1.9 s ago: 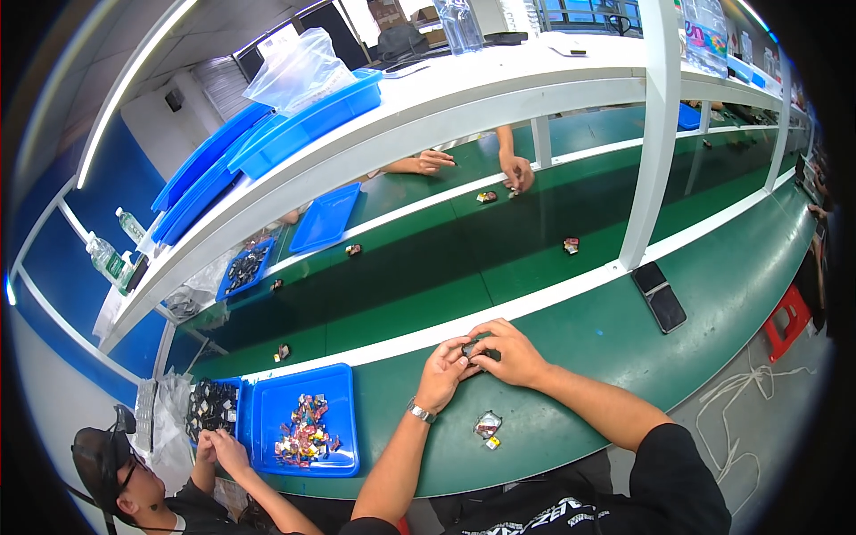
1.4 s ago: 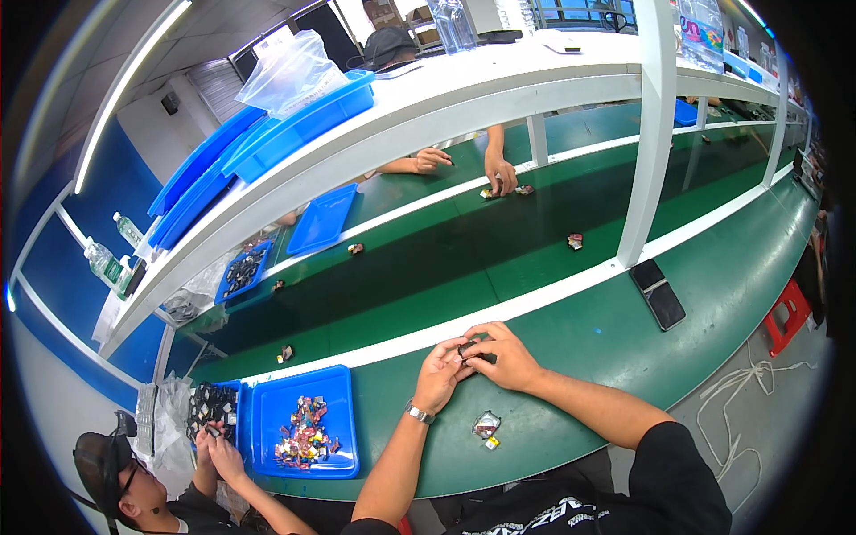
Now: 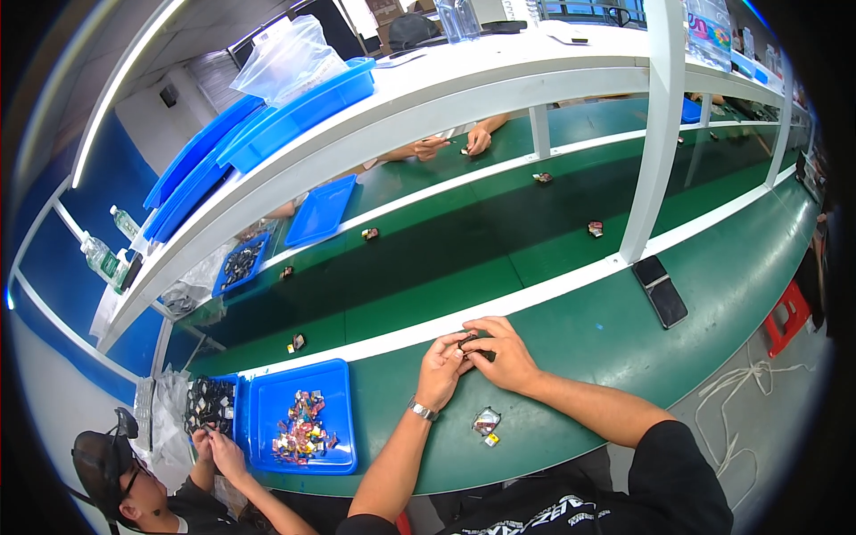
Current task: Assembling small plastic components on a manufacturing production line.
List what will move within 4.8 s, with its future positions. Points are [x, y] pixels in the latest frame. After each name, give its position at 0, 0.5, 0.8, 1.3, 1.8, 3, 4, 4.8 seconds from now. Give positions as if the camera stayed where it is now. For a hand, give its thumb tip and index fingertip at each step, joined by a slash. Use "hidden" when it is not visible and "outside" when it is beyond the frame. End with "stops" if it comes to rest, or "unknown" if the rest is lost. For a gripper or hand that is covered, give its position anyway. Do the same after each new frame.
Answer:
small black component with circuit board: [465, 344] [464, 344] [461, 343] [461, 345] [462, 345] [502, 256] [530, 251] [530, 251]
small black component with circuit board: [297, 342] [297, 342] [297, 342] [297, 342] [297, 342] [297, 342] [348, 326] [455, 353]
left hand: [461, 349]/[463, 337] [459, 350]/[461, 336] [458, 347]/[461, 333] [460, 346]/[462, 332] [461, 346]/[464, 334] [455, 342]/[457, 334] [344, 328]/[338, 320] [458, 348]/[454, 337]
right hand: [474, 356]/[466, 347] [475, 355]/[466, 347] [471, 358]/[463, 349] [474, 351]/[471, 343] [473, 350]/[471, 342] [520, 242]/[522, 235] [485, 333]/[482, 330] [470, 354]/[468, 339]

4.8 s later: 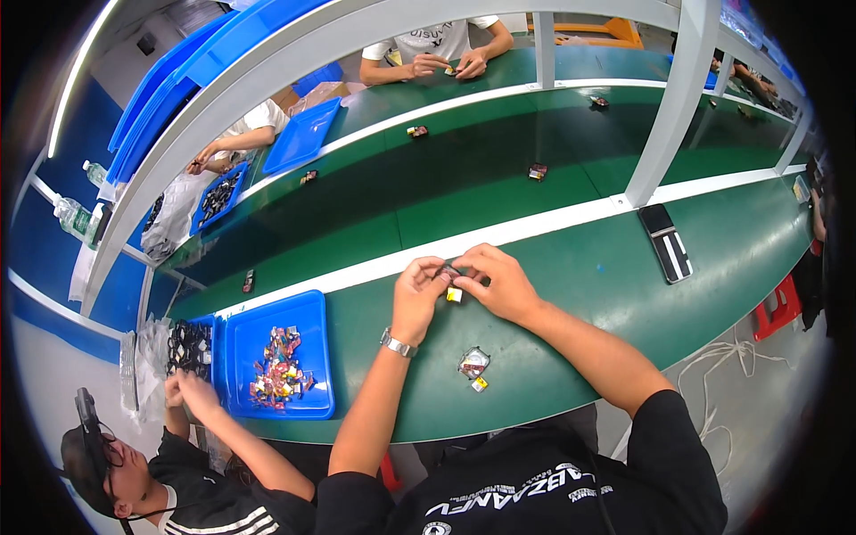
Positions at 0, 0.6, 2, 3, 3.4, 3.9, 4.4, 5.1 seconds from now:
right hand: [460, 282]/[458, 265] [468, 280]/[459, 269] [460, 289]/[459, 283] [459, 286]/[454, 276] [461, 284]/[457, 270] [465, 279]/[464, 271] [463, 280]/[462, 272] [461, 273]/[460, 262]

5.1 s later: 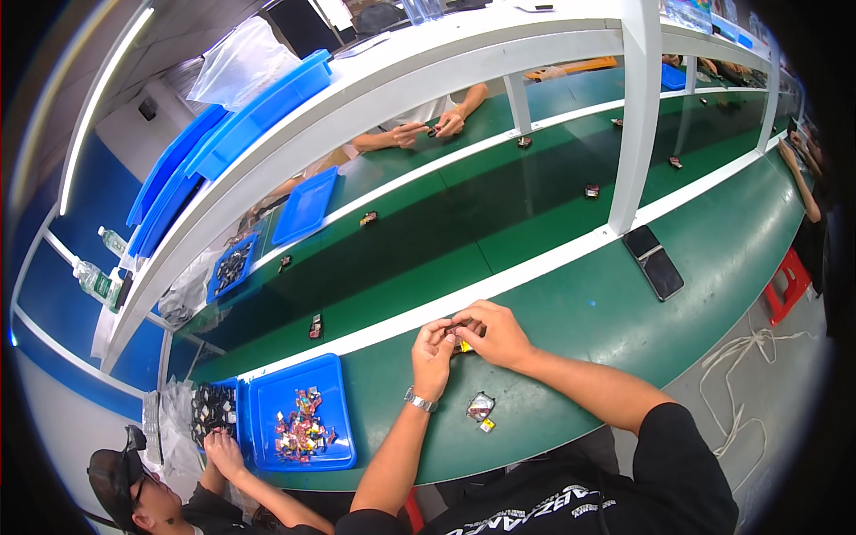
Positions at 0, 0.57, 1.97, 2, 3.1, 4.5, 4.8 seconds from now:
small black component with circuit board: [459, 333] [461, 300] [518, 238] stops
small black component with circuit board: [316, 326] [316, 326] [310, 345] [314, 344] [418, 345] [442, 335] [444, 332]
left hand: [451, 335]/[449, 322] [447, 331]/[439, 313] [470, 344]/[471, 333] [468, 344]/[468, 333] [449, 331]/[452, 317] stops
right hand: [461, 331]/[458, 321] [465, 291]/[465, 283] [359, 318]/[358, 299] [360, 318]/[357, 302] [465, 336]/[460, 329] [461, 340]/[457, 334] [459, 342]/[452, 334]

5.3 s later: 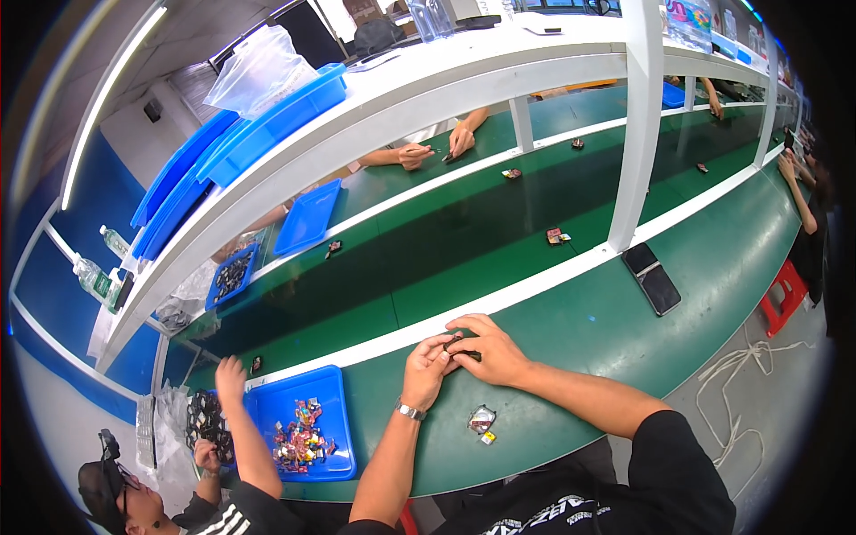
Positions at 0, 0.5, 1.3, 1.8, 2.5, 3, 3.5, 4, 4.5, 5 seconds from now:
small black component with circuit board: [453, 344] [452, 348] [453, 348] [458, 354] [454, 346] [460, 344] [459, 338] [457, 343] [454, 343] [474, 289]
right hand: [457, 356]/[453, 347] [462, 353]/[456, 344] [463, 351]/[459, 345] [461, 346]/[460, 336] [461, 348]/[464, 345] [459, 354]/[455, 336] [463, 342]/[456, 332] [463, 350]/[460, 343] [460, 357]/[457, 343] [473, 296]/[470, 275]

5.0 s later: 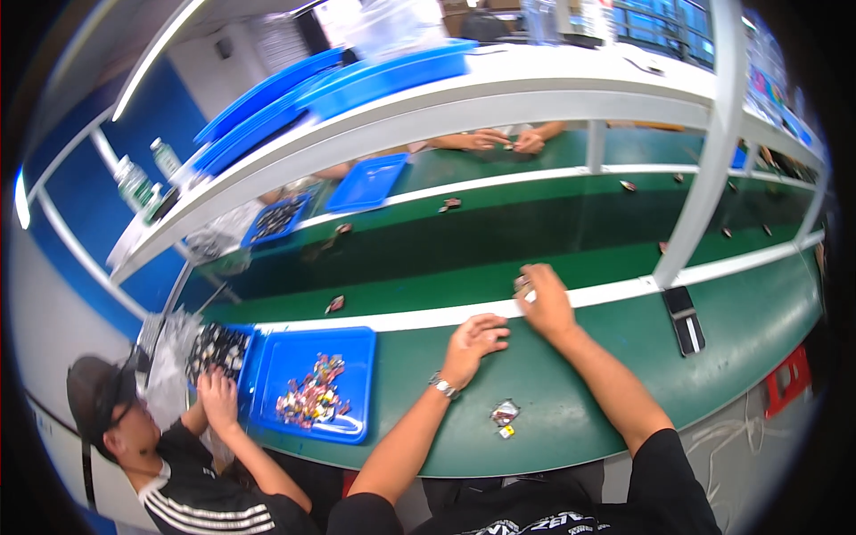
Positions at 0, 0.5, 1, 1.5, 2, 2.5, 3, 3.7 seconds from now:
small black component with circuit board: [524, 288] [573, 260] stops
small black component with circuit board: [336, 304] [336, 304] [341, 304] [508, 342] [520, 337] [522, 350] [516, 343] [506, 338]
left hand: [494, 335]/[495, 315] [524, 354]/[531, 343] [526, 352]/[530, 348] [481, 320]/[501, 325] [475, 324]/[479, 308] [481, 333]/[483, 319] [486, 335]/[485, 320] [492, 339]/[493, 323]
right hand: [523, 293]/[526, 272] [416, 298]/[413, 276] [362, 307]/[357, 285] [520, 336]/[505, 303] [502, 327]/[498, 294] [499, 327]/[494, 318] [497, 344]/[496, 335] [504, 344]/[503, 338]

